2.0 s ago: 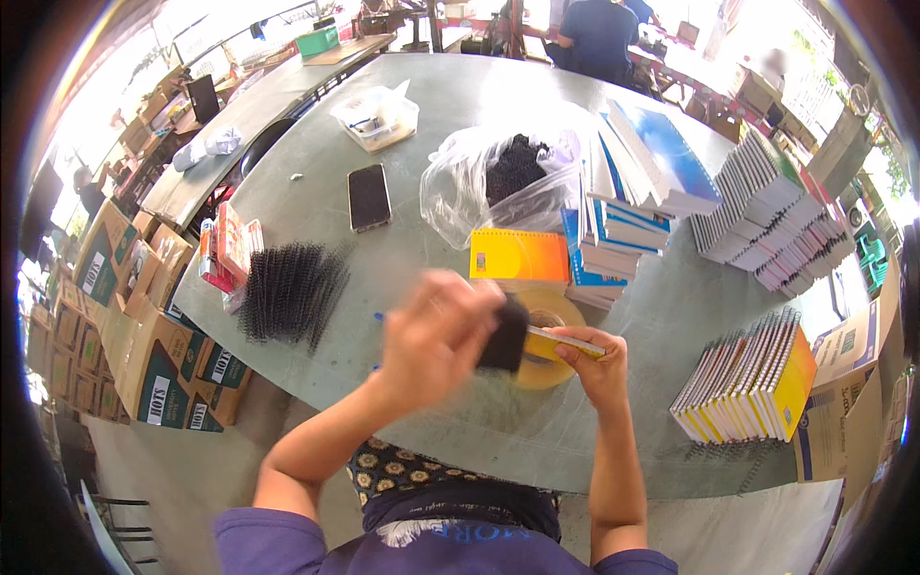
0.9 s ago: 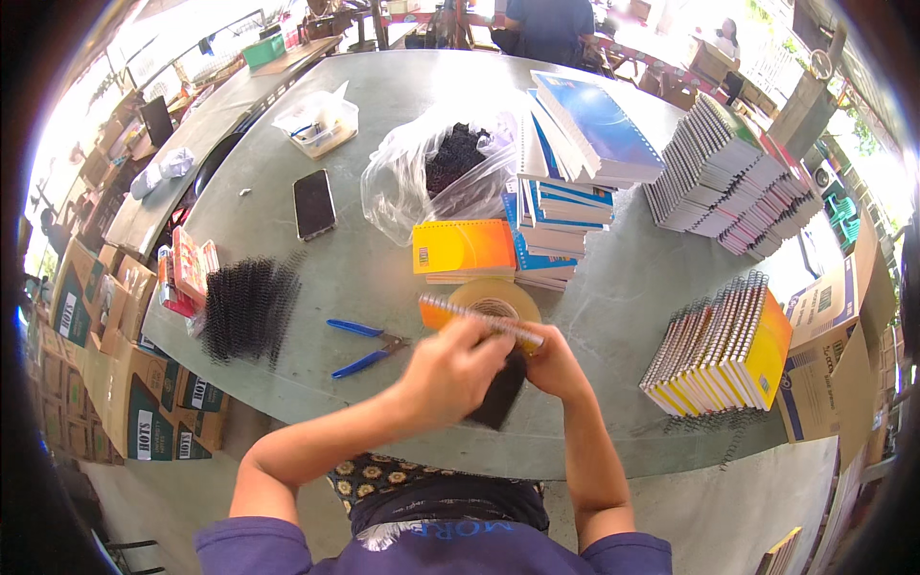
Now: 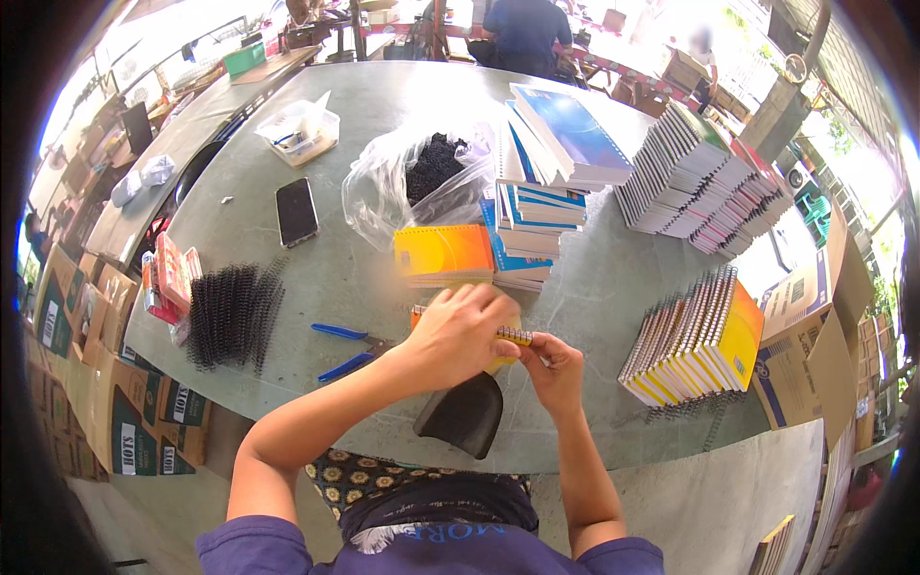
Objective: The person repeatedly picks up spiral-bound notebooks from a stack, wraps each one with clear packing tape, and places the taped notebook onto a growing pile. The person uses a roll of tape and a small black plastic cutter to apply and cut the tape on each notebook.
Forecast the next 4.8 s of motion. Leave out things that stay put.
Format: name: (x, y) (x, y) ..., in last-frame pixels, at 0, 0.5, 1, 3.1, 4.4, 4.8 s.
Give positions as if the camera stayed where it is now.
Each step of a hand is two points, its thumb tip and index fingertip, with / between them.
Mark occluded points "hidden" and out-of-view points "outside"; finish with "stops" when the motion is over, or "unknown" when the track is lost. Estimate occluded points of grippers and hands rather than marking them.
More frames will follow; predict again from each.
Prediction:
yellow-orange notebook: (496, 348) (433, 320) (430, 316) (745, 328) stops
yellow-orange notebook: (443, 250) (443, 250) (443, 250) (445, 248) (438, 316) (442, 323)
black spiral coil: (503, 332) (437, 309) (435, 305) (728, 307) stops
left hand: (511, 340)/(507, 317) (525, 356)/(526, 342) (518, 355)/(527, 339) (452, 294)/(460, 277) (386, 314)/(389, 291) (418, 317)/(412, 312)
right hand: (515, 348)/(517, 337) (520, 347)/(520, 343) (523, 351)/(522, 341) (794, 473)/(803, 437) (440, 301)/(443, 290) (446, 305)/(439, 294)

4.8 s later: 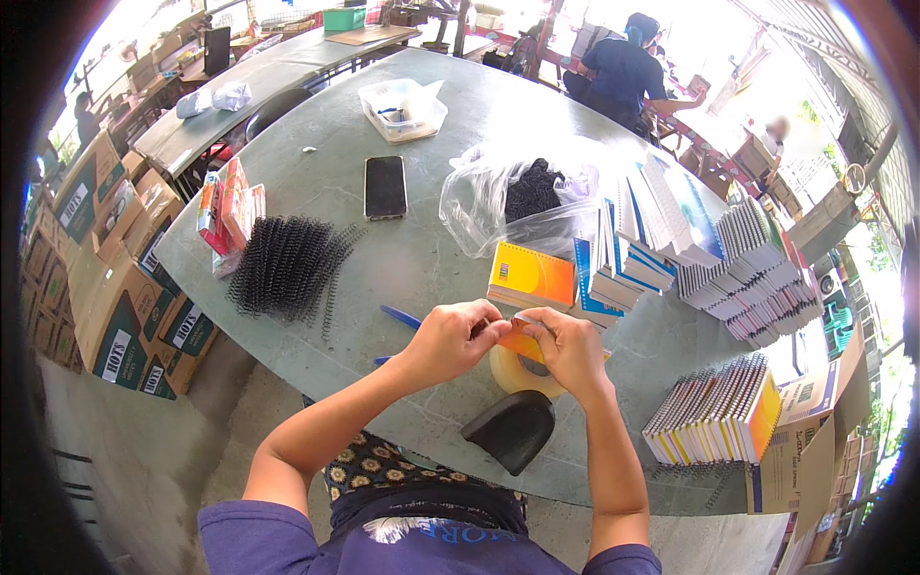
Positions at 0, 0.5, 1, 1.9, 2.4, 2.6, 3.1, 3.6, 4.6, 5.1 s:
black curved rubber pad: (512, 430) (512, 430) (512, 430) (532, 310) (557, 328) (561, 326) (520, 453) (513, 448) stops
yellow-orange notebook: (529, 342) (523, 347) (526, 341) (561, 351) (573, 357) (583, 360) (552, 348) (532, 333) (781, 407) (768, 410)
black spiral coil: (489, 325) (482, 315) (521, 319) (549, 335) (567, 346) (561, 344) (544, 339) (524, 321) (765, 395) (760, 392)
left hand: (504, 330)/(497, 324) (484, 321)/(487, 302) (511, 314)/(500, 299) (513, 301)/(537, 282) (540, 313)/(560, 296) (554, 334)/(578, 318) (530, 434)/(543, 420) (583, 375)/(591, 357) (574, 374)/(589, 365) (472, 274)/(478, 260)
right hand: (530, 326)/(524, 314) (532, 326)/(530, 311) (525, 329)/(536, 313) (564, 361)/(565, 347) (556, 364)/(556, 349) (555, 366)/(554, 344) (555, 366)/(559, 337) (568, 372)/(564, 365) (740, 428)/(754, 417) (793, 436)/(808, 424)

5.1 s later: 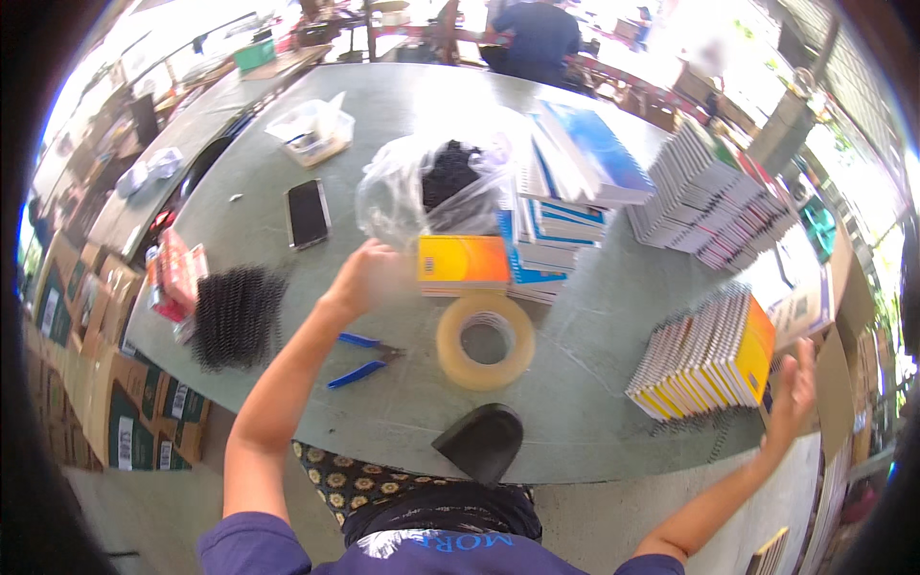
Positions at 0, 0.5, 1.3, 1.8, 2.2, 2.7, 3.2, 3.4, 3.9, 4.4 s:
black curved rubber pad: (482, 443) (482, 443) (482, 443) (482, 443) (482, 443) (482, 443) (482, 443) (482, 443) (445, 390) (464, 359)
yellow-orange notebook: (461, 259) (433, 273) (452, 330) (459, 336) (454, 338) (452, 343) (451, 345) (452, 345) (485, 333) (498, 334)
black spiral coil: hidden hidden hidden (421, 334) (415, 328) (432, 322) (411, 319) (439, 318) (417, 309) (453, 303)
left hand: (400, 277)/(403, 261) (415, 300)/(420, 287) (325, 312)/(317, 306) (431, 335)/(423, 324) (427, 326)/(418, 319) (437, 321)/(432, 308) (422, 327)/(411, 317) (443, 327)/(428, 312) (436, 366)/(451, 346) (453, 342)/(471, 321)
right hand: (790, 359)/(805, 341) (550, 354)/(556, 328) (453, 326)/(459, 311) (461, 327)/(460, 318) (466, 329)/(455, 319) (466, 329)/(455, 319) (453, 326)/(456, 309) (452, 323)/(455, 309) (510, 337)/(509, 317) (507, 345)/(502, 327)

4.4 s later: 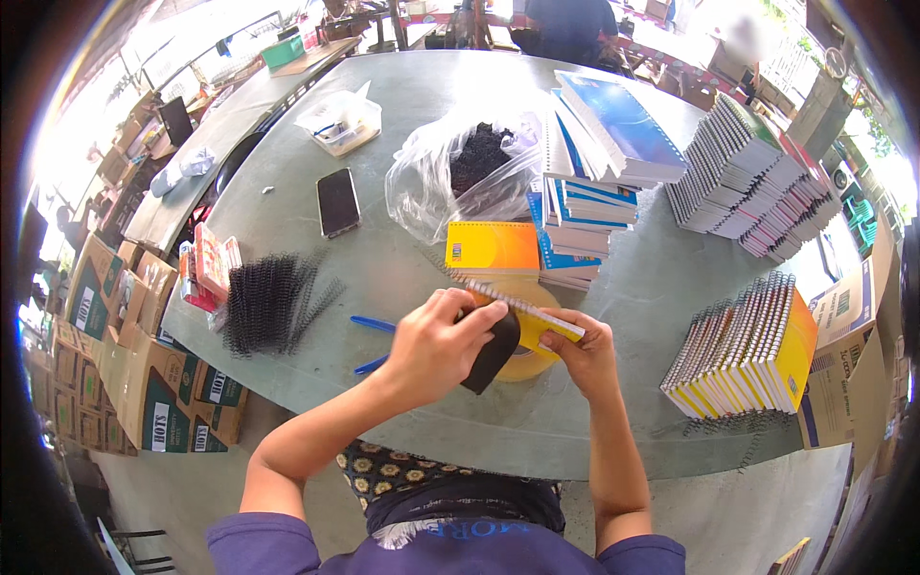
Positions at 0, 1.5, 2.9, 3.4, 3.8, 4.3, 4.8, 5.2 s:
black curved rubber pad: (492, 348) (495, 425) stops
yellow-orange notebook: (529, 322) (476, 313) (806, 341) stops
yellow-orange notebook: (492, 246) (492, 246) (492, 246) (488, 246) (511, 313) (503, 308) (496, 319) (498, 326)
black spiral coil: (484, 289) (477, 304) hidden (786, 318) stops
left hand: (482, 330)/(499, 308) (565, 341)/(569, 322) (761, 375)/(793, 353) (460, 274)/(467, 258) (464, 346)/(472, 334) (321, 301)/(315, 296) (460, 333)/(476, 286) (469, 317)/(460, 306)
right hand: (542, 334)/(538, 314) (555, 349)/(549, 338) (687, 383)/(687, 356) (596, 367)/(565, 367) (549, 299)/(546, 282) (508, 311)/(509, 286) (487, 324)/(499, 304) (485, 311)/(490, 303)

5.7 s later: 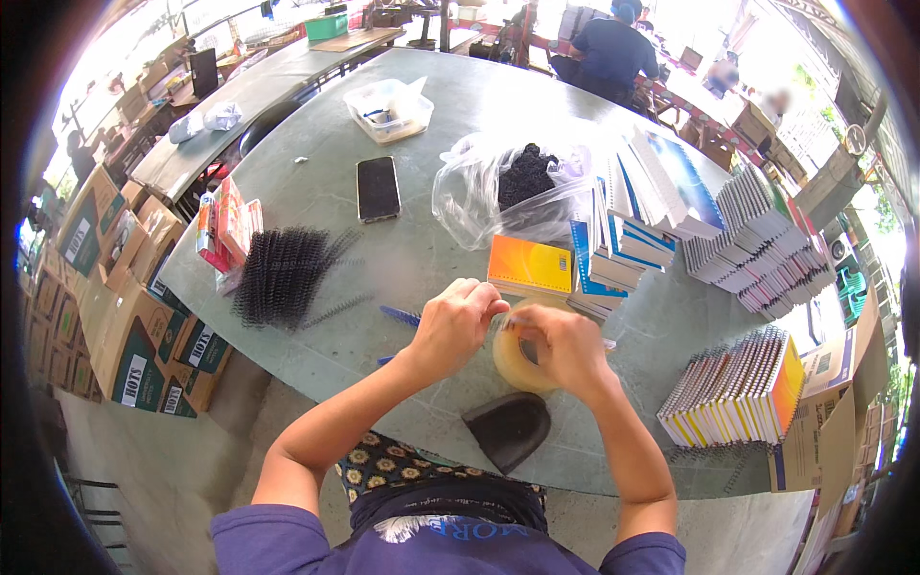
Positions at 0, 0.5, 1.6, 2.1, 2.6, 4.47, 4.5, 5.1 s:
black curved rubber pad: (509, 430) (509, 430) (509, 430) (509, 430) (509, 430) (535, 381) (537, 381) (516, 451)
yellow-orange notebook: (529, 325) (524, 328) (530, 312) (541, 325) (556, 328) (557, 334) (565, 346) (534, 334)
black spiral coil: (496, 312) (461, 349) (509, 298) (495, 304) (504, 305) (516, 307) (543, 329) (529, 325)
left hand: (497, 300)/(492, 291) (502, 302)/(500, 325) (506, 312)/(502, 287) (484, 303)/(479, 305) (497, 311)/(490, 287) (540, 342)/(557, 326) (543, 355)/(561, 339) (528, 427)/(532, 408)
right hand: (528, 332)/(518, 316) (525, 329)/(517, 311) (537, 317)/(540, 305) (556, 332)/(558, 316) (580, 327)/(583, 312) (552, 357)/(552, 333) (552, 358)/(551, 334) (560, 351)/(559, 321)

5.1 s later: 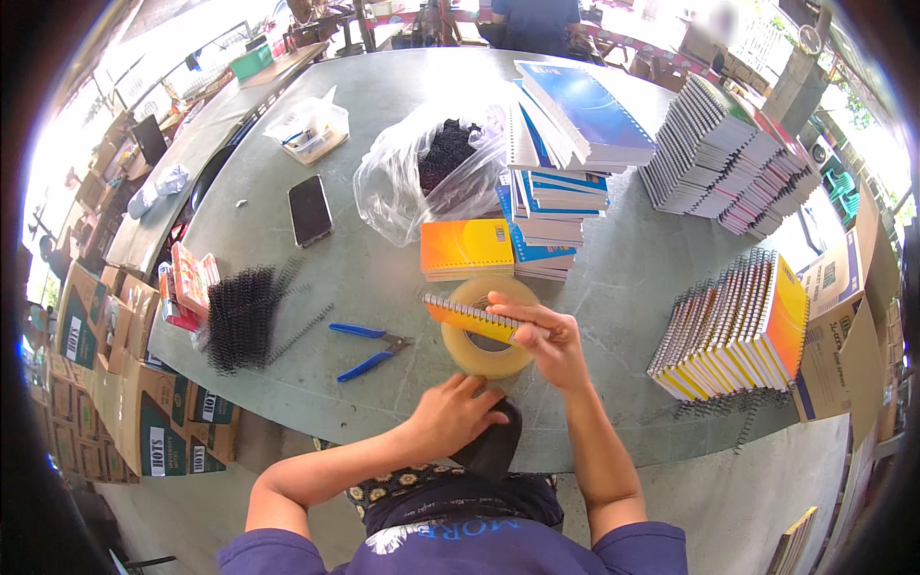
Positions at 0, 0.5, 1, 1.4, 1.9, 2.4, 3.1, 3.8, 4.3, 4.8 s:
yellow-orange notebook: (474, 321) (510, 338) (458, 318) (454, 314) (468, 318) (800, 318) (784, 319) stops
yellow-orange notebook: (467, 243) (467, 243) (467, 243) (467, 243) (467, 243) (467, 243) (464, 246) (470, 315) (478, 313) (472, 323)
black spiral coil: (473, 310) (518, 328) (459, 306) (455, 307) (468, 304) (780, 299) (767, 294) stops
black spiral coil: (302, 332) (302, 332) (302, 332) (302, 332) (302, 332) (302, 332) (302, 332) (302, 329) (410, 316) (428, 318)
left hand: (500, 415)/(499, 396) (506, 343)/(499, 318) (548, 352)/(554, 330) (548, 348)/(551, 335) (551, 363)/(564, 340) (526, 346)/(531, 333) (441, 280)/(447, 271) (320, 315)/(311, 305) (417, 322)/(419, 282) (423, 320)/(423, 310)
right hand: (511, 331)/(500, 300) (538, 346)/(539, 328) (547, 348)/(547, 336) (551, 346)/(550, 338) (548, 356)/(551, 340) (775, 359)/(781, 335) (743, 361)/(759, 333) (494, 319)/(487, 299) (490, 312)/(484, 295) (477, 320)/(466, 302)

